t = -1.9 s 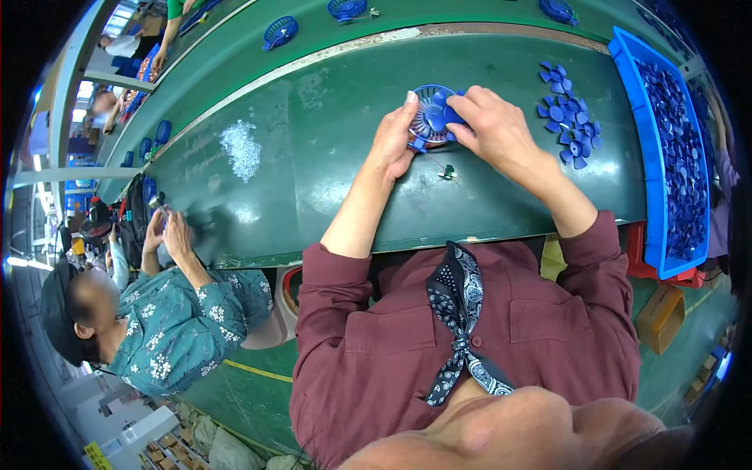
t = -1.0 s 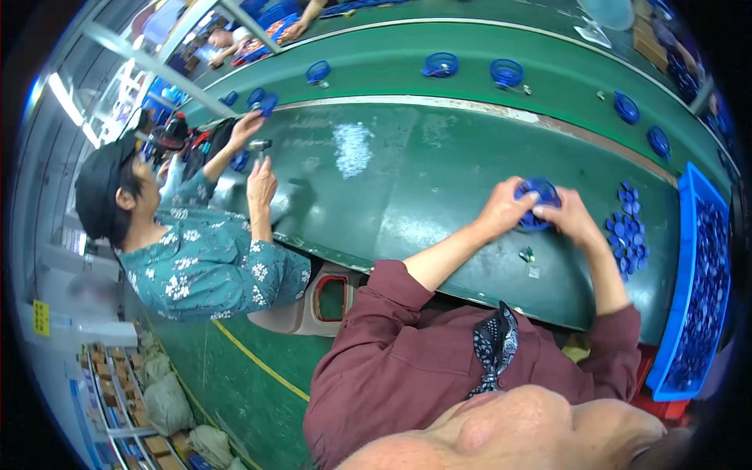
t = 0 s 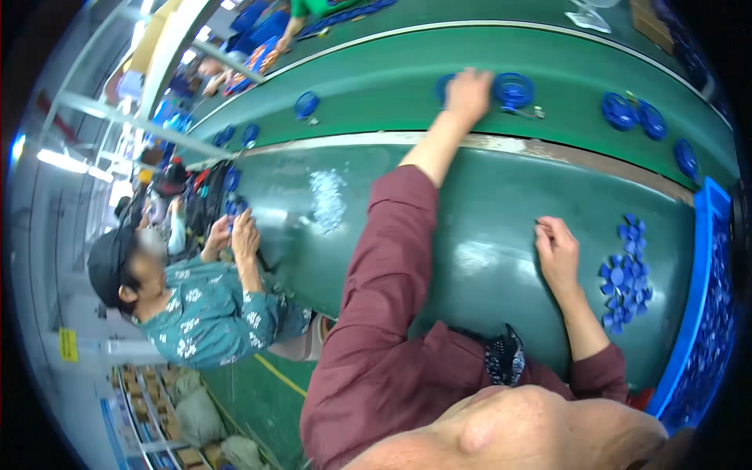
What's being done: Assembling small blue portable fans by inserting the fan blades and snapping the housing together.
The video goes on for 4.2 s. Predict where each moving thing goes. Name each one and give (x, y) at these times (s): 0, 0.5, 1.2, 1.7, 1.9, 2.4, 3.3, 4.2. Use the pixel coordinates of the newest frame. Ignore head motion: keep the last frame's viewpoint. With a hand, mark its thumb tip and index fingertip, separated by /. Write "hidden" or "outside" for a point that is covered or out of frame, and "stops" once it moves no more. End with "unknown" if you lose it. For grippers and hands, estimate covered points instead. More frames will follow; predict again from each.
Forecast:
blue round fan housing: (512, 90) (505, 129) (503, 258) (503, 258) (503, 258) (503, 258) (519, 268) (499, 256)
blue round fan housing: (451, 89) (441, 128) (459, 222) (447, 215) (445, 221) (454, 214) stops
blue fan blade: hidden hidden hidden hidden hidden hidden (626, 223) (538, 252)
left hand: (477, 91)/(483, 82) (477, 136)/(483, 133) (462, 220)/(463, 202) (448, 223)/(443, 205) (445, 230)/(440, 210) (423, 240)/(425, 241) (513, 245)/(509, 238) (503, 243)/(506, 236)
right hand: (540, 230)/(541, 222) (539, 225)/(539, 218) (539, 214)/(541, 205) (539, 213)/(540, 204) (538, 213)/(539, 204) (539, 212)/(539, 204) (622, 222)/(627, 212) (584, 237)/(583, 233)

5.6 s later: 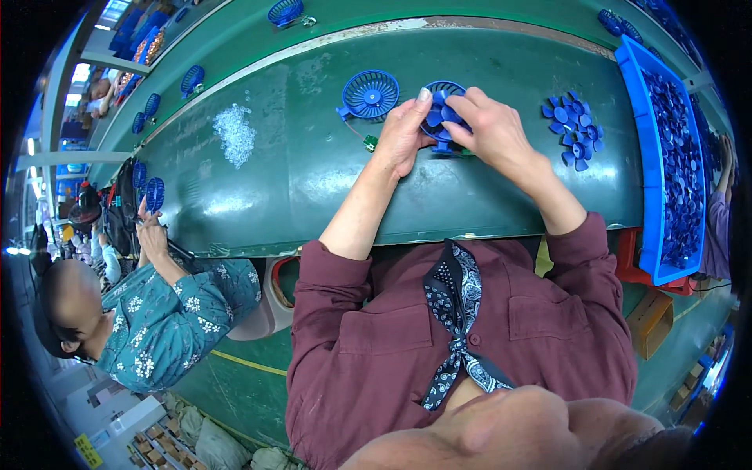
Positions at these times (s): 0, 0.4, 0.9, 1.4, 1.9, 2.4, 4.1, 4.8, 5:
blue round fan housing: (444, 112) (444, 111) (496, 35) (590, 7) stops
blue round fan housing: (371, 94) (371, 94) (371, 94) (427, 106) (435, 108) (440, 110) outside stops
blue round fan housing: (286, 12) (286, 12) (286, 12) (286, 12) (286, 12) (286, 12) (286, 12) (460, 0) (445, 78)
blue fan blade: (442, 114) (442, 111) (497, 34) (590, 6) stops
blue fan blade: hidden hidden hidden (545, 114) (471, 105) (431, 113) outside stops
blue fan blade: hidden hidden hidden hidden hidden hidden (544, 87) (552, 83) (526, 97)
left hand: (427, 91)/(443, 102) (441, 109)/(439, 105) (369, 83)/(351, 72) (407, 101)/(401, 92) (422, 91)/(435, 95) (439, 101)/(440, 99) (439, 87)/(433, 70) (424, 29)/(429, 28) (417, 121)/(423, 116)
right hand: (452, 126)/(455, 108) (459, 109)/(468, 75) (504, 47)/(504, 50) (548, 126)/(547, 105) (485, 112)/(480, 82) (449, 119)/(443, 96) (529, 107)/(529, 93) (513, 132)/(509, 110) (517, 127)/(514, 105)

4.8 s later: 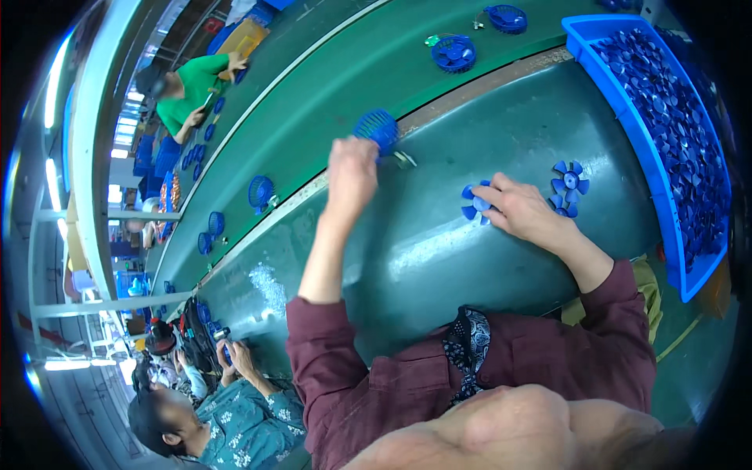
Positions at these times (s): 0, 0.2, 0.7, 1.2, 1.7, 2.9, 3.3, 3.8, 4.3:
blue round fan housing: (375, 132) (385, 242) (392, 258) (379, 276) (389, 275) (497, 30) stops
blue round fan housing: (261, 192) (261, 192) (261, 192) (261, 192) (261, 192) (305, 152) (335, 173) (387, 241) (388, 228)
blue fan blade: (481, 202) (473, 212) (471, 218) (391, 261) (403, 256) (496, 28) stops
blue fan blade: hidden hidden hidden hidden hidden (518, 217) (518, 217) (518, 217) (484, 223)
left hand: (372, 155)/(376, 150) (398, 251)/(401, 244) (389, 220)/(386, 216) (385, 225)/(408, 223) (413, 238)/(412, 226) (322, 157)/(308, 149) (347, 197)/(343, 191) (377, 232)/(366, 218) (377, 219)/(383, 218)
right hand: (491, 218)/(480, 198) (493, 212)/(483, 190) (480, 213)/(473, 189) (422, 248)/(413, 233) (426, 243)/(424, 217) (507, 193)/(509, 174) (492, 185)/(495, 168) (486, 150)/(486, 145) (475, 190)/(470, 182)

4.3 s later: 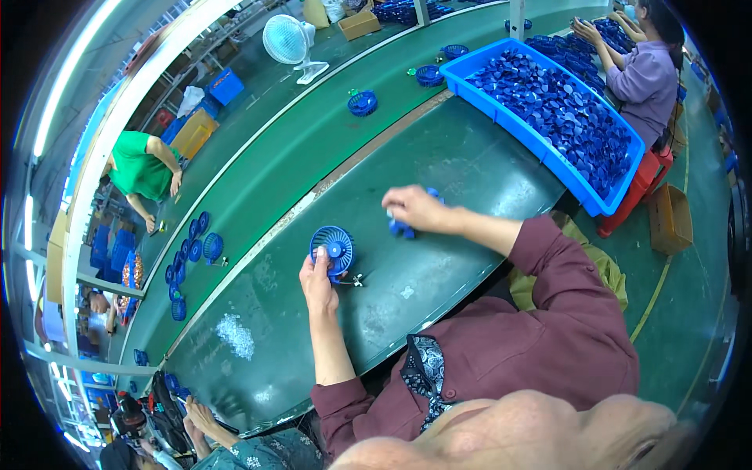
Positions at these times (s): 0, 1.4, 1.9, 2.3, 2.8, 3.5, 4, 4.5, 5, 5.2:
blue round fan housing: (331, 249) (358, 261) (352, 264) (342, 264) (360, 267) (348, 134) stops
blue round fan housing: (213, 247) (213, 247) (213, 247) (213, 247) (213, 247) (213, 247) (258, 187) (281, 188) (324, 270) (330, 272)
blue fan blade: (402, 222) (359, 260) (352, 263) (343, 266) (363, 266) (347, 136) stops
blue fan blade: (432, 197) (432, 197) (432, 197) (432, 197) (432, 197) (415, 209) (397, 240) (392, 240) (403, 237) (412, 245)
left hand: (322, 250)/(327, 252) (351, 260)/(355, 255) (349, 262)/(348, 256) (338, 261)/(336, 257) (351, 264)/(346, 258) (337, 254)/(331, 248) (266, 209)/(251, 200) (292, 219)/(287, 214) (312, 271)/(304, 264) (315, 268)/(312, 266)
right hand: (393, 209)/(388, 205) (364, 268)/(363, 255) (359, 269)/(359, 260) (355, 262)/(342, 242) (362, 267)/(370, 252) (415, 217)/(407, 207) (402, 260)/(392, 246) (399, 261)/(389, 245) (394, 229)/(398, 224) (403, 233)/(408, 227)

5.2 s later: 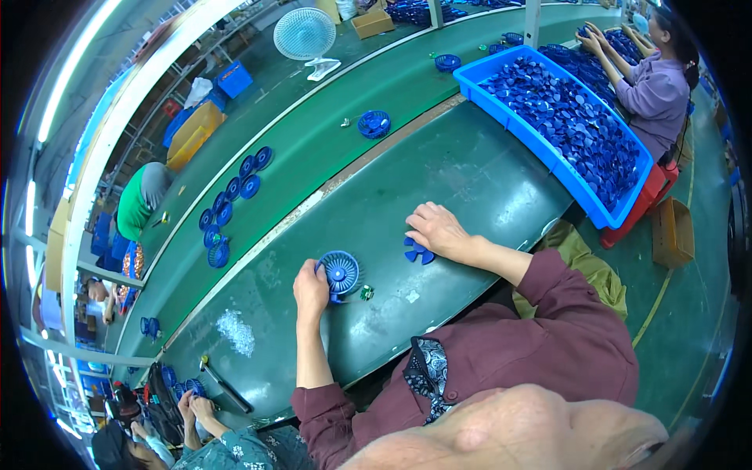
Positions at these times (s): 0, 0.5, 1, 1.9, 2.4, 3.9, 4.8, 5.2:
blue round fan housing: (337, 271) (361, 251) (370, 251) (357, 176) (405, 93) stops
blue round fan housing: (219, 254) (219, 254) (219, 254) (219, 254) (244, 219) (330, 255) stops
blue fan blade: (419, 247) (428, 250) (377, 251) (358, 175) (405, 92) stops
left hand: (321, 266)/(317, 264) (348, 243)/(359, 239) (352, 245)/(366, 243) (328, 250)/(317, 241) (257, 234)/(243, 227) (404, 268)/(402, 257) (399, 252)/(395, 241) (393, 258)/(392, 248)
right hand: (412, 235)/(417, 229) (435, 255)/(429, 243) (381, 260)/(376, 246) (364, 186)/(370, 188) (398, 218)/(396, 214) (517, 210)/(517, 206) (506, 188)/(507, 187) (516, 203)/(513, 195)

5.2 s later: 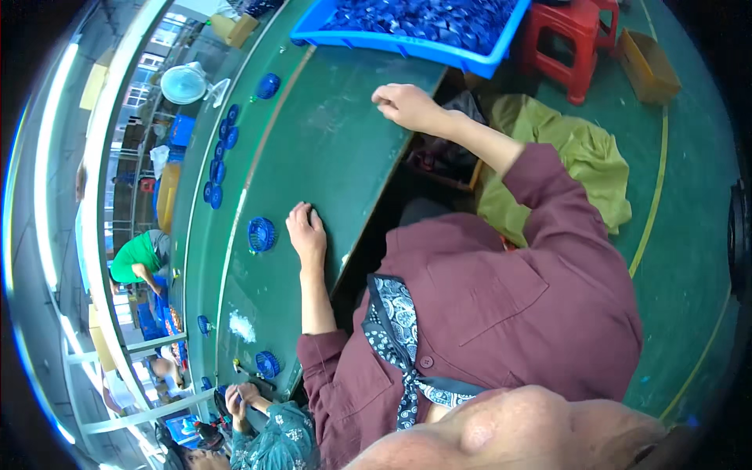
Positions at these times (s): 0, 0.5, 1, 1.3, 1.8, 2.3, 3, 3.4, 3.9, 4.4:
bunch of blue fan blades: hidden hidden (431, 44) (431, 44) (416, 39) (403, 34) (396, 34) (382, 31) (374, 12) (310, 106)
left hand: (313, 209)/(308, 202) (341, 98)/(320, 79) (400, 37)/(374, 21) (406, 31)/(380, 17) (397, 19)/(369, 17) (390, 13)/(365, 19) (383, 7)/(372, 12) (378, 3)/(364, 6) outside (293, 94)/(286, 91)
right hand: (386, 104)/(381, 98) (491, 59)/(475, 15) (479, 72)/(459, 20) (457, 65)/(438, 13) (442, 57)/(426, 9) (406, 46)/(400, 3) (402, 51)/(398, 7) (381, 47)/(384, 7) (373, 29)/outside (319, 120)/(298, 89)

